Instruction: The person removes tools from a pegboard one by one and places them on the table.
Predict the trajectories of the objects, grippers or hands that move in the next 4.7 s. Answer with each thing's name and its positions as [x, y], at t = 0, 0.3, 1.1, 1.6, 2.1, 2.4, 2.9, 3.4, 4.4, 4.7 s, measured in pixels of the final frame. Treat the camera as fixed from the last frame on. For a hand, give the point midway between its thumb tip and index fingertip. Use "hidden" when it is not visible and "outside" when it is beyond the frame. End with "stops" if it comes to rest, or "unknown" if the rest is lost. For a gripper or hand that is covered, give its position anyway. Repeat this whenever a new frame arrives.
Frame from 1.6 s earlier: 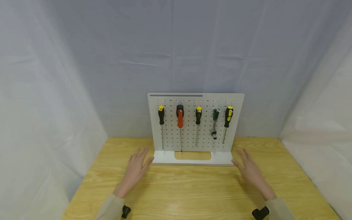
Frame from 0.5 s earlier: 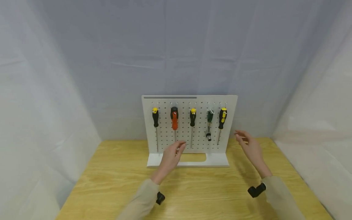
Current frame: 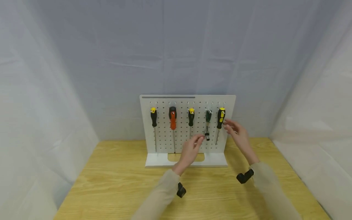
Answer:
screwdriver with thick black and yellow handle: [219, 126] [219, 126] [221, 127] [220, 128] [221, 128] [221, 129] [223, 131] [225, 135] [227, 160] [226, 167]
left hand: [199, 136] [204, 135] [211, 136] [213, 138] [215, 138] [215, 139] [217, 140] [218, 146] [221, 169] [222, 174]
right hand: [220, 123] [218, 121] [217, 122] [216, 121] [218, 121] [217, 122] [219, 124] [220, 127] [222, 150] [221, 157]

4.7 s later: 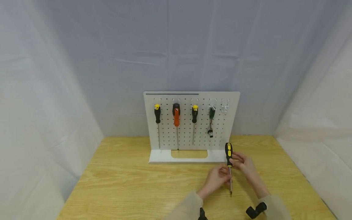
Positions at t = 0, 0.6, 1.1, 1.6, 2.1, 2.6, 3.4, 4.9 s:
screwdriver with thick black and yellow handle: [229, 164] [230, 176] [230, 182] [231, 185] stops
left hand: [225, 171] [226, 183] [226, 189] [227, 191] [227, 192] [226, 191] [223, 186] [208, 163]
right hand: [225, 154] [224, 165] [223, 171] [223, 173] [223, 173] [224, 174] [224, 174] [224, 160]

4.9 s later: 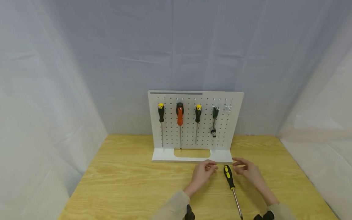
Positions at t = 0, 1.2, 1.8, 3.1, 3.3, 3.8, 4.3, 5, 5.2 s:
ratchet wrench with green handle: [214, 122] [214, 122] [214, 123] [217, 126] [218, 128] [218, 137] [217, 153] [215, 169] [214, 172]
left hand: [211, 163] [202, 134] [202, 132] [208, 135] [209, 137] [209, 146] [209, 164] [208, 178] [207, 182]
right hand: [226, 160] [213, 116] [210, 116] [213, 119] [214, 120] [214, 128] [213, 144] [211, 158] [209, 161]

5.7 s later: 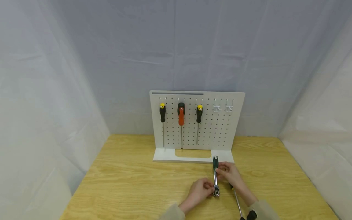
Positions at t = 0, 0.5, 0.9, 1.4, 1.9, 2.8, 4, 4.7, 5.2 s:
ratchet wrench with green handle: [216, 175] [216, 178] [216, 179] [215, 180] [214, 183] [215, 184] stops
left hand: [209, 186] [209, 188] [209, 188] [208, 189] [208, 187] [209, 186] [209, 186] [205, 176] [195, 158]
right hand: [211, 165] [211, 168] [211, 169] [210, 171] [208, 173] [209, 175] [213, 177] [215, 167] [210, 146]

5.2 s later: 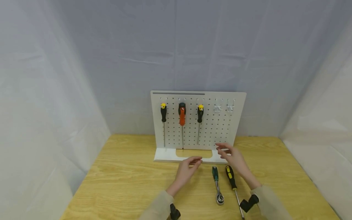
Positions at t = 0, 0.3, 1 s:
left hand: [196, 158] [191, 148] [190, 136]
right hand: [211, 146] [208, 131] [199, 118]

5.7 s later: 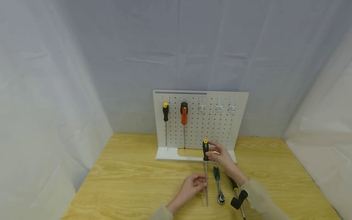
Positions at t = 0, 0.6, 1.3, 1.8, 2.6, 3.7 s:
slim black screwdriver with yellow cap: [206, 161] [205, 170] [205, 176] [204, 179] [203, 181] [204, 182]
left hand: [201, 178] [201, 186] [201, 189] [200, 192] stops
right hand: [202, 146] [201, 153] [200, 160] [198, 163] [197, 165] [198, 166]

